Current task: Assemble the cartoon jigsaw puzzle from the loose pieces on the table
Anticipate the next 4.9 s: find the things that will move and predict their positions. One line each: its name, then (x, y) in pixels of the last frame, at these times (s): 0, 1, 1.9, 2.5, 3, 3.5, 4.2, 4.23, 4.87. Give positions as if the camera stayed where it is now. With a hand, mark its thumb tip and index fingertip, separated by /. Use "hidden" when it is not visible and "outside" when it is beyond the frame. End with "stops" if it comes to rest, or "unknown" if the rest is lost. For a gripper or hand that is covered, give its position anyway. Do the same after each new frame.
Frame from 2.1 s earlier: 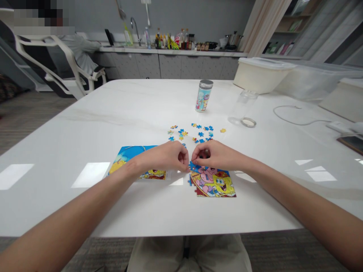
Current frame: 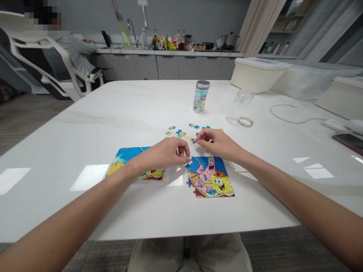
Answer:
blue puzzle piece: (196, 127) (196, 127) (196, 127) (196, 127) (196, 127) (197, 128) (201, 133) (202, 133) (212, 131)
left hand: (188, 160)/(187, 160) (165, 158)/(147, 155) (164, 139)/(164, 140) (162, 139)/(156, 141) stops
right hand: (198, 142)/(197, 143) (210, 133)/(206, 133) (214, 126)/(210, 122) (216, 132)/(209, 130) (212, 132)/(204, 129) (202, 133)/(197, 132) (207, 134)/(199, 136) (209, 133)/(200, 134) (212, 134)/(212, 133)

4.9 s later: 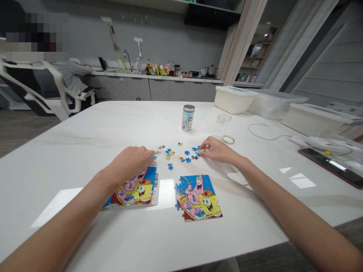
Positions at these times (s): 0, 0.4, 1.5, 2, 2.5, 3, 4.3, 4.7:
blue edge puzzle piece: (168, 151) (168, 151) (168, 151) (168, 151) (166, 153) (163, 155) (179, 163) (178, 176)
blue puzzle piece: (200, 150) (207, 153) (200, 149) hidden hidden hidden hidden hidden
left hand: (150, 158)/(146, 161) (150, 159)/(146, 161) (151, 159)/(149, 158) (151, 158)/(149, 159) (164, 156)/(164, 152) (162, 156)/(164, 152) (182, 152)/(181, 162) (173, 178)/(166, 182)
right hand: (200, 152)/(200, 151) (213, 153)/(202, 154) (200, 150)/(198, 149) (199, 150)/(194, 149) (196, 151)/(192, 151) (196, 151)/(192, 151) (179, 161)/(179, 161) (180, 174)/(178, 176)

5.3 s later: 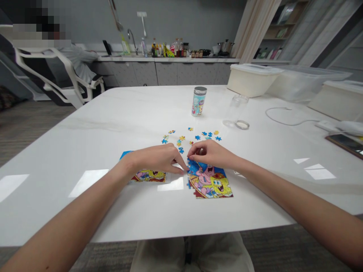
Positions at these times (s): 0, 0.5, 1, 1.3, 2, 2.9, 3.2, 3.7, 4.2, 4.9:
left hand: (184, 173)/(189, 174) (184, 173)/(189, 175) (184, 174)/(189, 175) (184, 173)/(189, 175) (183, 174)/(187, 177) (187, 171)/(190, 159) (188, 169)/(188, 161) (189, 171)/(188, 163) (184, 171)/(181, 161) (169, 158)/(158, 153)
right hand: (191, 158)/(189, 160) (190, 157)/(189, 160) (191, 159)/(189, 161) (191, 160)/(189, 161) (193, 160)/(197, 168) (201, 140)/(196, 141) (201, 140)/(197, 141) (202, 139)/(198, 139) (215, 130)/(208, 128) (208, 142)/(208, 139)

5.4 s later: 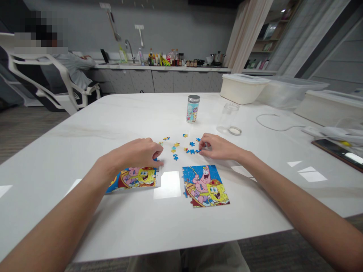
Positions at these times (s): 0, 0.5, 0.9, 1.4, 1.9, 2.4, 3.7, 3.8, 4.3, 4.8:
blue and red puzzle piece: (199, 151) (197, 151) (187, 167) (189, 166) hidden hidden (190, 205) stops
left hand: (160, 163)/(150, 160) (163, 164)/(153, 162) (177, 173)/(172, 172) (184, 172)/(187, 175) (178, 195)/(180, 207) (181, 205)/(178, 214) (190, 196)/(184, 173) (193, 197)/(183, 170) (197, 201)/(183, 168) (196, 198)/(183, 170)
right hand: (201, 152)/(201, 151) (201, 152)/(199, 152) (189, 170)/(186, 166) (189, 170)/(187, 162) (195, 179)/(196, 183) (199, 189)/(200, 193) (191, 141)/(194, 151) (191, 142)/(194, 151) stops

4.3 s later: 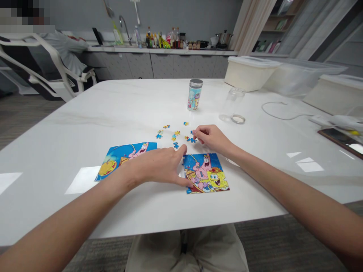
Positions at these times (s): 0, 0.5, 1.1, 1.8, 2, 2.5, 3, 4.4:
left hand: (196, 187)/(183, 156) (196, 184)/(183, 158) (196, 184)/(185, 158) (196, 184)/(185, 158) (196, 184)/(185, 160) (196, 184)/(186, 158) (196, 185)/(187, 158) (193, 182)/(189, 170)
right hand: (191, 132)/(194, 140) (191, 132)/(194, 141) (190, 132)/(194, 142) (190, 133)/(193, 143) (190, 133)/(193, 142) (190, 133)/(193, 143) (194, 155)/(194, 154) (196, 159)/(194, 154)

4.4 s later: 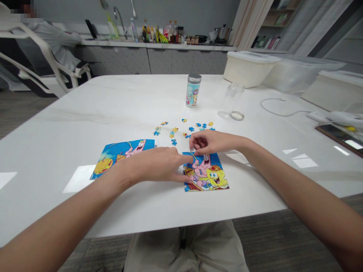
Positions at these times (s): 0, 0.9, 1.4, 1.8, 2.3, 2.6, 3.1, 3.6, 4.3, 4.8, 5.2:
left hand: (192, 180)/(187, 167) (188, 172)/(186, 170) (188, 177)/(190, 178) (189, 182)/(194, 187) (191, 190)/(200, 191) (193, 187)/(200, 185) (193, 188)/(202, 187) (193, 188)/(203, 184) (193, 189)/(201, 186) (184, 189)/(185, 154) (186, 180)/(184, 157)
right hand: (195, 156)/(193, 151) (195, 156)/(194, 152) (195, 156)/(194, 153) (195, 156)/(193, 152) (194, 156)/(193, 152) (194, 156)/(193, 152) (194, 156)/(193, 152) (194, 156)/(193, 152) (194, 156)/(193, 153) (194, 126)/(195, 129) (208, 126)/(205, 124)

